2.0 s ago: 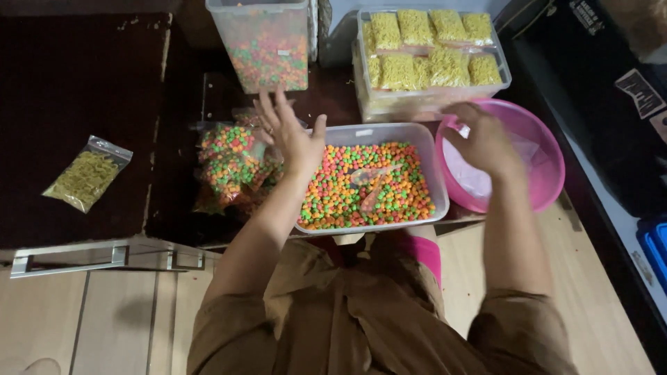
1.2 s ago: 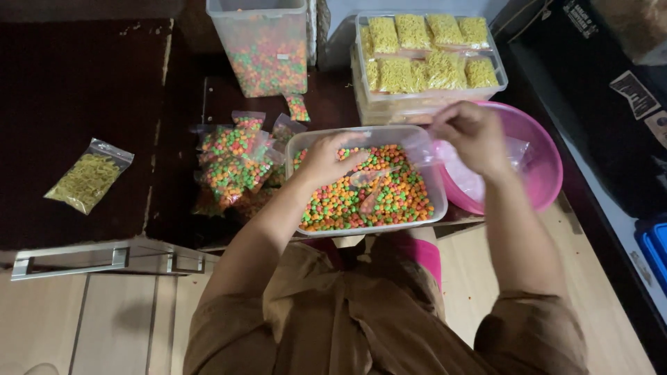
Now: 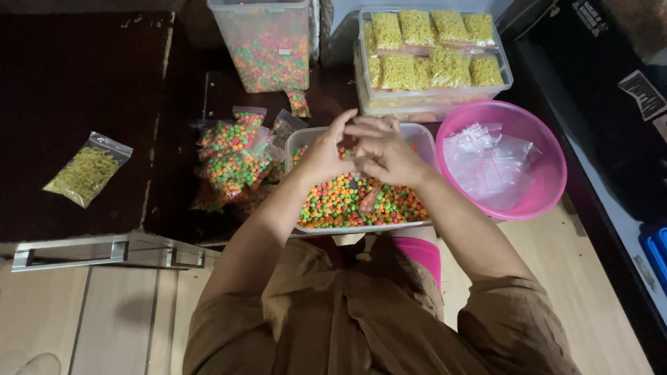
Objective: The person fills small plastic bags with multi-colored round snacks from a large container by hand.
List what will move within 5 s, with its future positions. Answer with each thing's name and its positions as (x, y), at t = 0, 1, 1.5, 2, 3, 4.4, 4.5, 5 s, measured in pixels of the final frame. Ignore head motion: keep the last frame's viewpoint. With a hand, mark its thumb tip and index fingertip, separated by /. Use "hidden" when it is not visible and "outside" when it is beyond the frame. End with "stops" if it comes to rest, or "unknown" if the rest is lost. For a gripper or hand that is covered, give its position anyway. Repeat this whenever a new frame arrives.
small clear zip bag: (349, 149) (350, 148) (342, 136) (336, 134) (343, 156) (341, 146) (340, 146) (342, 153)
clear plastic spoon: (368, 173) (368, 173) (368, 173) (367, 167) (364, 154) (357, 195) (354, 184) (355, 149)
left hand: (365, 167)/(355, 108) (358, 170)/(354, 135) (355, 146)/(341, 125) (354, 138)/(339, 121) (345, 171)/(340, 158) (343, 156)/(340, 139) (342, 153)/(342, 140) (348, 168)/(342, 149)
right hand: (360, 165)/(365, 162) (357, 165)/(359, 158) (367, 145)/(370, 141) (372, 150)/(373, 142) (370, 161)/(368, 156) (366, 187)/(355, 185) (367, 177)/(356, 174) (366, 148)/(361, 140)

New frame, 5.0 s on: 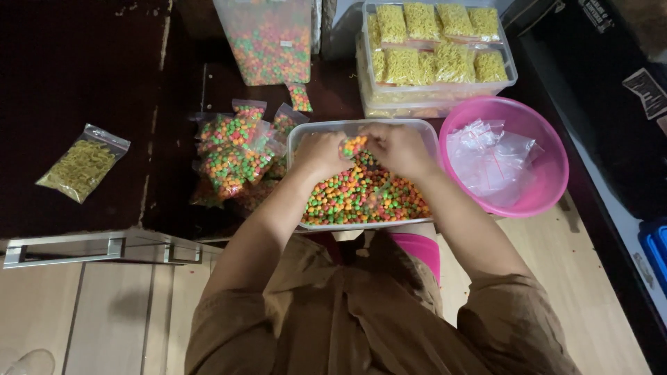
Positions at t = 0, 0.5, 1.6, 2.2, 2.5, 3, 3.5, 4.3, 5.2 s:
small clear zip bag: (343, 149) (337, 132) (346, 151) (334, 127) (333, 126) (346, 142) (345, 149) (340, 136) (354, 139)
clear plastic spoon: (356, 145) (367, 131) (363, 144) (375, 113) (349, 173) (354, 173) (358, 146) (367, 133) (365, 173)
left hand: (349, 163)/(342, 144) (343, 142)/(335, 130) (351, 165)/(342, 149) (352, 136)/(347, 122) (353, 132)/(345, 119) (344, 155)/(343, 134) (352, 166)/(346, 141) (352, 149)/(345, 126) (361, 143)/(368, 124)
right hand: (368, 144)/(362, 136) (386, 132)/(379, 126) (376, 145)/(372, 137) (391, 116)/(388, 112) (363, 177)/(356, 176) (366, 166)/(364, 163) (373, 144)/(373, 137) (387, 136)/(388, 134) (370, 145)/(359, 133)

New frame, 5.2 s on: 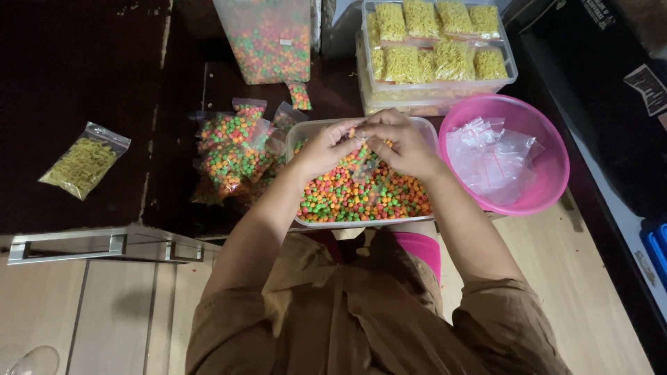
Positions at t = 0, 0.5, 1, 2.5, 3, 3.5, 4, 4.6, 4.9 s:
small clear zip bag: (354, 138) (352, 143) (361, 134) (354, 156) (338, 129) (340, 135) (342, 135) (342, 133) (347, 133)
clear plastic spoon: (365, 170) (365, 170) (365, 170) (365, 170) (357, 172) (350, 174) (366, 154) (361, 139) (359, 130)
left hand: (362, 142)/(368, 122) (353, 127)/(360, 115) (346, 123)/(346, 118) (353, 156)/(369, 141) (358, 142)/(349, 115) (357, 147)/(345, 117) (362, 151)/(347, 118) stops
right hand: (370, 143)/(359, 132) (372, 136)/(362, 123) (376, 127)/(373, 117) (374, 151)/(369, 151) (376, 171)/(372, 163) (364, 185)/(356, 185) (378, 149)/(372, 150) (361, 139)/(355, 136) (372, 130)/(363, 125)

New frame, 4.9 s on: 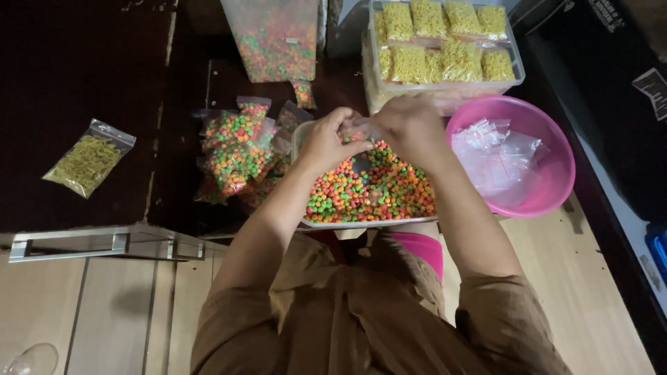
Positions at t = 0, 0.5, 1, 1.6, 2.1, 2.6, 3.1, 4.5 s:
small clear zip bag: (352, 132) (344, 124) (347, 131) (350, 132) (343, 121) (356, 127) (362, 127) (361, 130)
clear plastic spoon: (365, 129) (365, 159) (365, 183) (365, 123) (378, 124) (358, 180) stops
left hand: (369, 145)/(353, 116) (361, 134)/(342, 106) (360, 142)/(350, 112) (368, 146)/(353, 115) (361, 135)/(335, 105) (352, 118)/(350, 102) (353, 129)/(352, 111) (354, 130)/(354, 122)
right hand: (378, 129)/(370, 124) (387, 147)/(383, 150) (375, 176)/(366, 173) (385, 117)/(383, 113) (397, 109)/(396, 108) (374, 121)/(376, 115) (377, 120)/(375, 116) (371, 129)/(365, 120)

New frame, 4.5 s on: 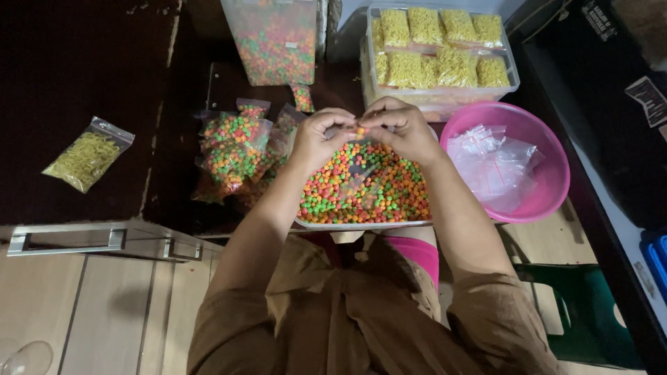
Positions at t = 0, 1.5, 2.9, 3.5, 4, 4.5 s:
small clear zip bag: (359, 133) (373, 161) (369, 150) (363, 151) (368, 158) (362, 161)
left hand: (352, 134)/(352, 126) (359, 150)/(356, 145) (350, 149)/(355, 123) (350, 137)/(346, 130) (354, 151)/(349, 148) (352, 150)/(348, 139)
right hand: (368, 132)/(362, 124) (368, 142)/(365, 139) (363, 143)/(359, 136) (364, 137)/(360, 138) (361, 145)/(360, 144) (358, 150)/(360, 147)

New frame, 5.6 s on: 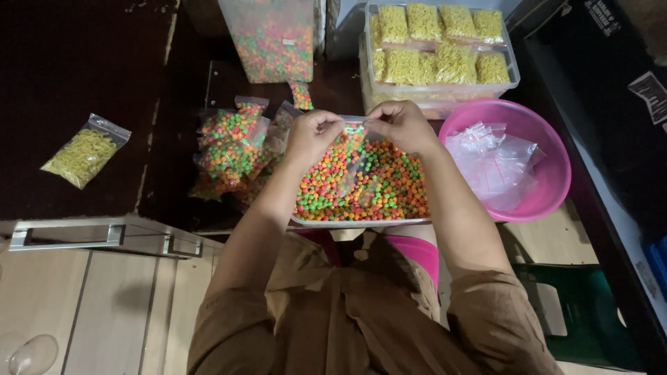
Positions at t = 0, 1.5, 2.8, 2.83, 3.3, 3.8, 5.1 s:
small clear zip bag: (351, 138) (350, 146) (265, 58) (269, 61) (279, 101) stops
left hand: (343, 124)/(343, 121) (350, 130)/(344, 130) (275, 68)/(250, 38) (279, 72)/(253, 40) (352, 171)/(353, 147) (349, 163)/(348, 143) (354, 147)/(342, 140)
right hand: (368, 124)/(368, 124) (365, 128)/(369, 128) (394, 126)/(385, 118) (393, 134)/(385, 126) (380, 179)/(375, 172) (475, 172)/(480, 163) (351, 136)/(349, 133)

